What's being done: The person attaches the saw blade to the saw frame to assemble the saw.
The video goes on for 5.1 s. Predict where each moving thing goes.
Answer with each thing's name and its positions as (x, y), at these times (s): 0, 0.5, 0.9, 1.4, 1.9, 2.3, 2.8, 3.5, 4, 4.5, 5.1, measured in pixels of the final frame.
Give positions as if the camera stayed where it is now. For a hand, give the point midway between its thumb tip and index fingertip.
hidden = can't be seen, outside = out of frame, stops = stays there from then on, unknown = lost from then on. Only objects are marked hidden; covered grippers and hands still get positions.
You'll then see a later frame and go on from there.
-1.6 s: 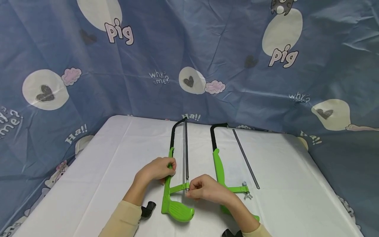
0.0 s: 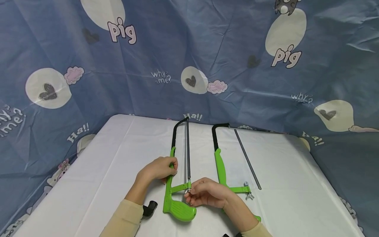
right hand: (187, 194) (185, 196) (185, 197) (192, 198) (190, 196) (192, 197) (193, 197) (186, 195) (182, 193) (182, 191) (181, 190)

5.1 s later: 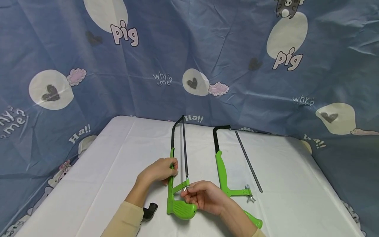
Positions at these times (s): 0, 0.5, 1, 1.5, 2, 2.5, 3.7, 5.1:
right hand: (182, 192) (182, 193) (188, 196) (187, 196) (189, 196) (190, 197) (191, 197) (195, 197)

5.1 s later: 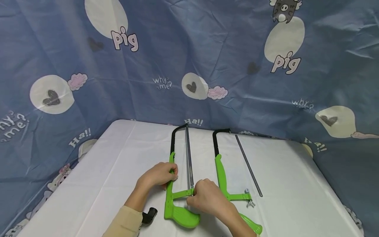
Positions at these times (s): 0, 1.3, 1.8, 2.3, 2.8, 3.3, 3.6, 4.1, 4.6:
right hand: (193, 201) (193, 204) (191, 204) (188, 204) (186, 202) (184, 199) (183, 198) (184, 199) (189, 205)

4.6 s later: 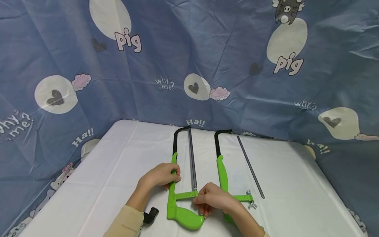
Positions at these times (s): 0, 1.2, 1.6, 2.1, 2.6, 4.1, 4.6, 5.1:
left hand: (175, 178) (175, 179) (176, 179) (184, 176) (198, 181) (227, 200) (231, 204) (226, 205)
right hand: (191, 206) (194, 207) (199, 202) (207, 195) (223, 184) (257, 183) (256, 188) (257, 188)

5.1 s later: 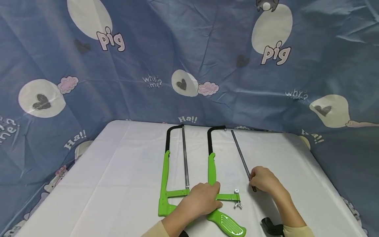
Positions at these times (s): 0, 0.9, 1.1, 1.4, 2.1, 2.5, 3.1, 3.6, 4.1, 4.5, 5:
thin gray saw blade: (243, 161) (243, 161) (243, 160) (242, 160) (243, 159) (236, 158) (236, 157) (238, 157) (237, 158) (233, 158) (232, 157)
right hand: (248, 182) (251, 183) (253, 184) (251, 184) (247, 177) (238, 174) (240, 173) (242, 173) (240, 175) (235, 176) (233, 178)

